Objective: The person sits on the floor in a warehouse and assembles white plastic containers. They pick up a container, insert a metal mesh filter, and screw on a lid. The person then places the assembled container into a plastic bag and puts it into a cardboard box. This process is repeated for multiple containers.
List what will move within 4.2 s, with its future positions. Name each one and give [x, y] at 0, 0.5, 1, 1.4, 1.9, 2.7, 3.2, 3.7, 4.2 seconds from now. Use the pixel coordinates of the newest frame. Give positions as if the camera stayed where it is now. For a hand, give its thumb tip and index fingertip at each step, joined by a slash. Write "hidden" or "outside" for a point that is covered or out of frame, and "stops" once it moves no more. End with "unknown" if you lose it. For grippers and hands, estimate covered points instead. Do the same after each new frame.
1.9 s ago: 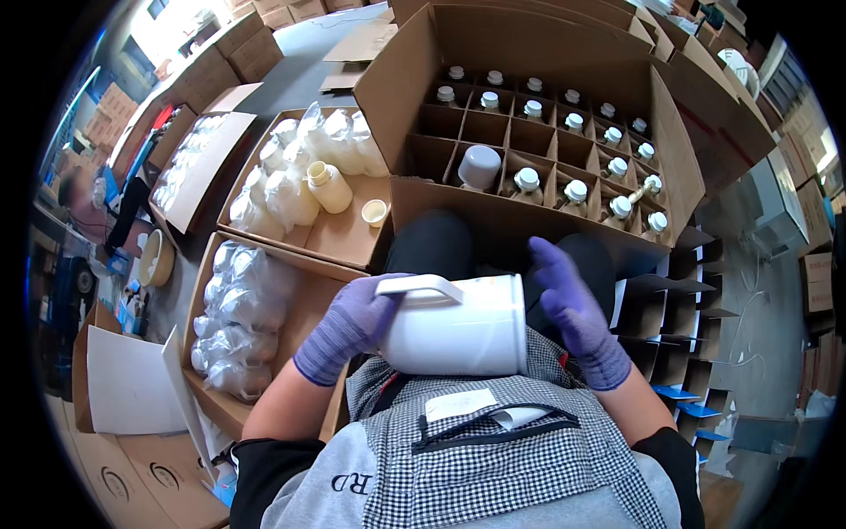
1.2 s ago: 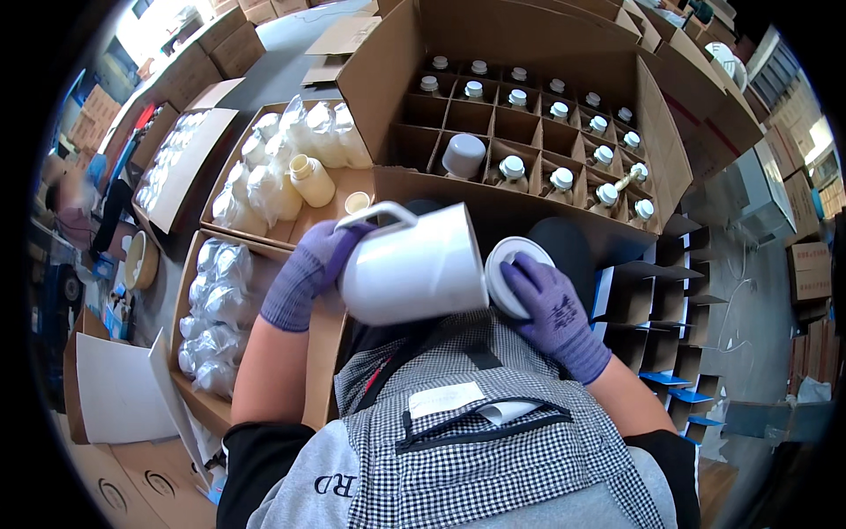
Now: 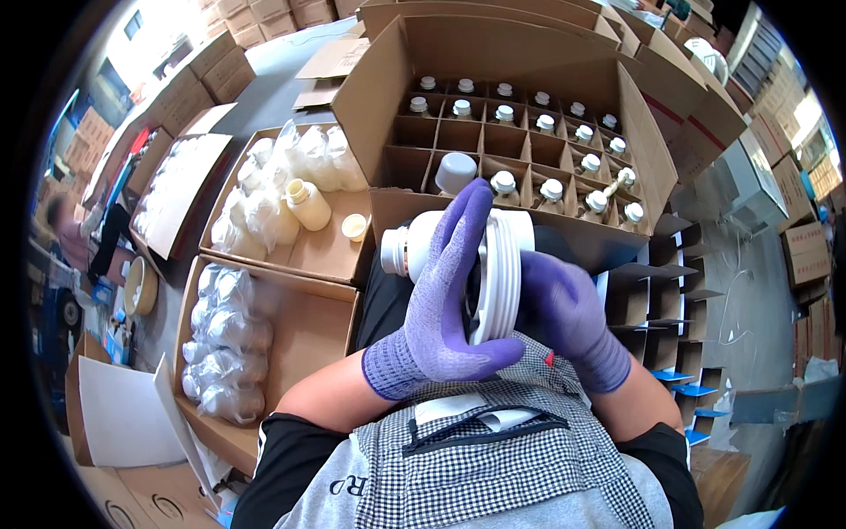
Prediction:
white thermos shell with handle: [443, 245] [443, 245] [443, 245] [443, 245] [443, 245] [484, 209] [537, 273] [627, 317] [627, 318]
white round base with black center: [497, 278] [474, 263] [504, 240] [556, 196] [558, 179] stops
silver glass liner with white stopper: [419, 107] [419, 107] [419, 107] [431, 108] [442, 68] [584, 232] [607, 281] [606, 349] [615, 350]
left hand: [521, 344]/[466, 184] [506, 285]/[472, 184] [533, 310]/[521, 140] [446, 96]/[428, 81] [424, 47]/[410, 37] [453, 195]/[448, 185] [457, 264]/[439, 244] [593, 353]/[580, 243] [588, 359]/[578, 251]
right hand: [507, 307]/[503, 249] [505, 297]/[528, 219] [511, 271]/[525, 177] [554, 186]/[567, 170] [528, 167]/[549, 130] [626, 250]/[609, 228] [606, 294]/[595, 260] [593, 328]/[586, 300] [603, 314]/[584, 297]

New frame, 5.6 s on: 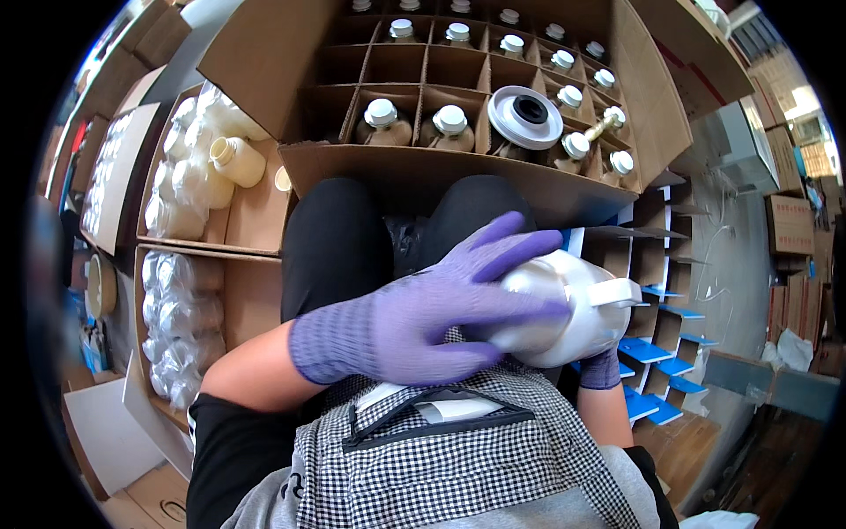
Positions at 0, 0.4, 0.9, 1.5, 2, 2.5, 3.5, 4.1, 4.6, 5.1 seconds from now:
white thermos shell with handle: [579, 307] [561, 303] [423, 282] [359, 299] [407, 340] [435, 346] [457, 327] [462, 332] [437, 322] [432, 276]
white round base with black center: [525, 115] [525, 115] [525, 115] [567, 170] [569, 239] [556, 371] [586, 319] [577, 343] [514, 315] [510, 256]
pale gray cup lid: [526, 307] [468, 291] [321, 321] hidden hidden [321, 353] hidden hidden [364, 347] [366, 313]
silver glass liner with white stopper: hidden hidden hidden [380, 295] [465, 330] hidden hidden hidden hidden hidden
left hand: [503, 357]/[550, 251] [450, 376]/[487, 231] [364, 256]/[378, 215] [277, 247]/[300, 231] [322, 284]/[341, 263] [371, 284]/[395, 256] [375, 270]/[388, 250] [382, 276]/[397, 251] [402, 268]/[412, 269] [393, 217]/[412, 225]
right hand: [608, 287]/[580, 263] [552, 311]/[558, 268] [462, 273]/[463, 234] [607, 161]/[562, 128] [494, 382]/[537, 301] [510, 474]/[551, 298] [579, 350]/[546, 194] [551, 417]/[556, 238] [473, 408]/[485, 269] [599, 138]/[592, 120]

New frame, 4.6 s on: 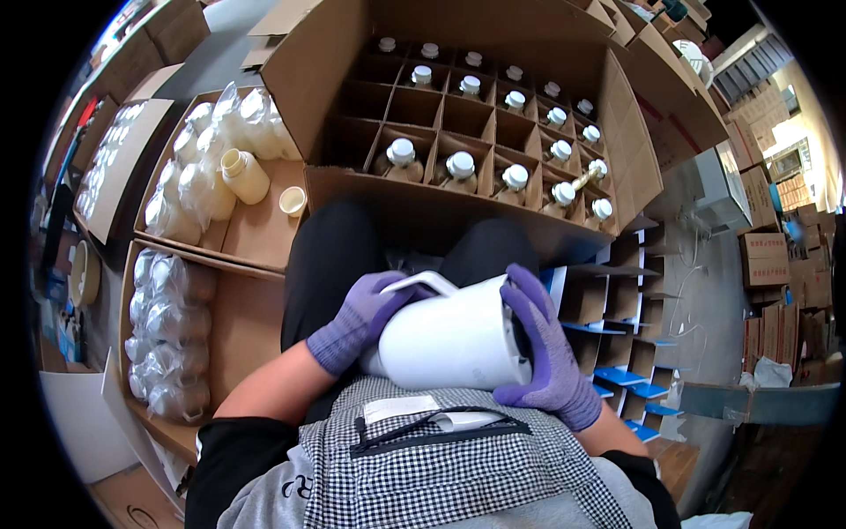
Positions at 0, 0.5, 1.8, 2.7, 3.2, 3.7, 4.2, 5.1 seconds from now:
white thermos shell with handle: [444, 339] [440, 300] [460, 343] [464, 336] [434, 253] [449, 266] [415, 255] [388, 269]
white round base with black center: [516, 331] [508, 283] [546, 359] [545, 351] [446, 203] [482, 216] [441, 207] [421, 229]
pale gray cup lid: [371, 360] [376, 327] hidden hidden hidden hidden hidden hidden
yellow-handled pronged tool: [583, 179] [583, 183] [574, 420] [585, 349] [589, 176] hidden hidden hidden
clear plastic bag: hidden hidden hidden hidden hidden [175, 279] [169, 273] [196, 138]
left hand: [417, 288]/[423, 291] [413, 242]/[425, 252] [410, 269]/[422, 267] [417, 273]/[425, 274] [424, 331]/[407, 313] [192, 252]/[190, 258] [148, 273]/[149, 274] [265, 167]/[259, 156]
right hand: [485, 405]/[500, 285] [585, 188]/[580, 171] [580, 395]/[571, 379] [574, 331]/[558, 333] [588, 185]/[584, 170] [506, 175]/[495, 140] [408, 217]/[384, 175] [320, 168]/[288, 127]

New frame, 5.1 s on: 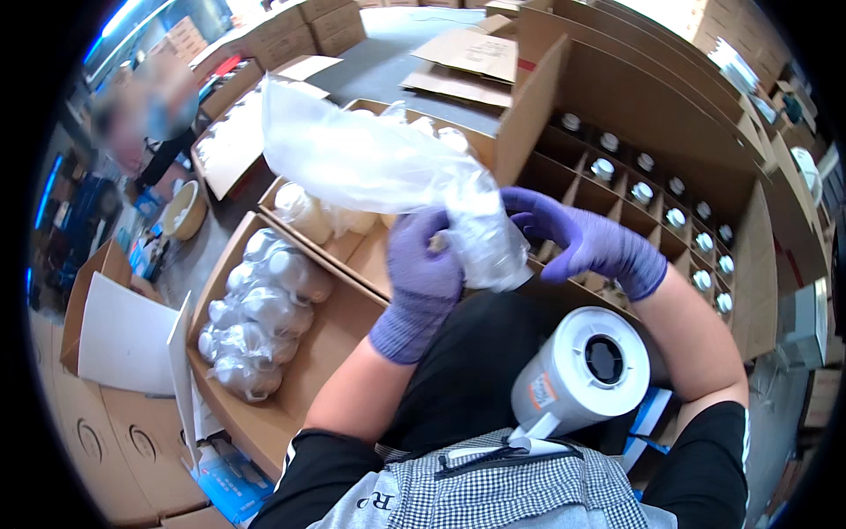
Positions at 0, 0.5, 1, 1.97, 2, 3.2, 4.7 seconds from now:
white thermos shell with handle: [560, 384] [563, 408] [511, 395] [687, 433] [681, 433] hidden hidden
white round base with black center: [601, 358] [571, 409] hidden hidden hidden hidden hidden
clear plastic bag: [390, 172] [569, 347] [544, 368] [695, 442] [692, 442] hidden [675, 432]
white thermos shell with handle: [303, 278] [303, 278] [303, 278] hidden hidden [309, 280] [628, 400]
pale gray cup lid: [282, 264] [282, 264] hidden hidden hidden [295, 277] [584, 260]
left hand: [462, 236]/[457, 221] [492, 436]/[509, 421] [413, 432]/[416, 419] [667, 441]/[691, 408] [665, 445]/[689, 412] [304, 280]/[275, 268] [585, 350]/[578, 335]
right hand: [529, 268]/[494, 202] [603, 458]/[596, 440] [558, 497]/[550, 483] [700, 468]/[701, 461] [697, 468]/[697, 462] [620, 373]/[622, 352] [691, 404]/[671, 368]

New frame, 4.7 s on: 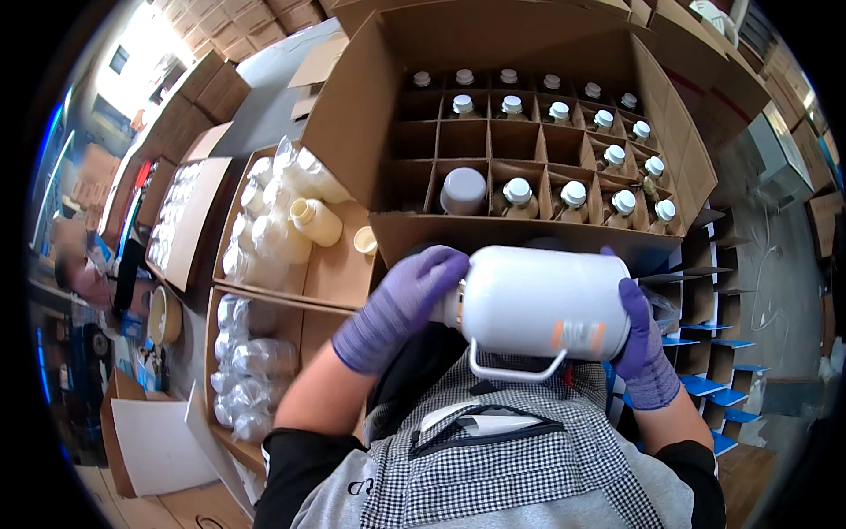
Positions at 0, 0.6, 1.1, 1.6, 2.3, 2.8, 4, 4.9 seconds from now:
white thermos shell with handle: [545, 303] [462, 399] [433, 384] [350, 382] [426, 368] [365, 384] [358, 386] [334, 391]
white round base with black center: hidden [542, 403] [573, 424] [487, 369] [540, 399] [495, 392] [488, 396] [576, 179]
left hand: [464, 272]/[467, 261] [444, 325]/[465, 336] [453, 342]/[468, 361] [424, 363]/[459, 361] [436, 382]/[463, 381] [431, 386]/[456, 388] [418, 407]/[444, 391] [354, 358]/[378, 354]
right hand: [627, 281]/[597, 252] [537, 466]/[514, 371] [559, 481]/[513, 390] [534, 365]/[494, 360] [539, 379]/[545, 317] [512, 386]/[512, 344] [507, 395]/[504, 363] [553, 184]/[565, 157]

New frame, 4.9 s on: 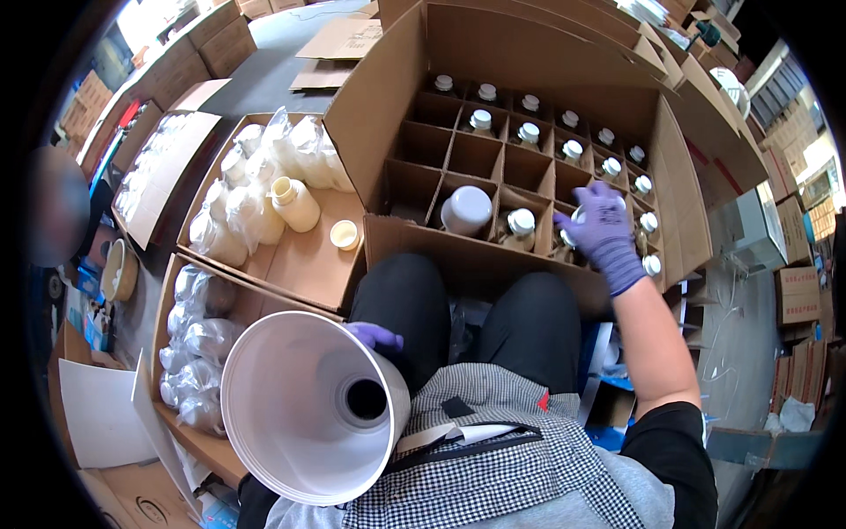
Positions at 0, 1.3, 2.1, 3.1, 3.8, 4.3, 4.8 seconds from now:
white thermos shell with handle: [317, 406] [396, 420] [538, 382] [626, 446] [603, 371] [593, 367] [571, 384]
pale gray cup lid: [467, 209] [467, 209] [467, 209] [467, 209] [471, 199] [561, 340] [494, 370]
silver glass liner with white stopper: [518, 229] [552, 387] [619, 388] hidden [570, 347] hidden hidden
left hand: [341, 371]/[365, 369] [341, 342]/[369, 337] [505, 333]/[499, 325] [611, 486]/[638, 398] [482, 210]/[463, 166] [545, 359]/[568, 299] [514, 412]/[542, 327]
right hand: [558, 223]/[575, 199] [564, 405]/[564, 339] [608, 428]/[615, 358] unknown

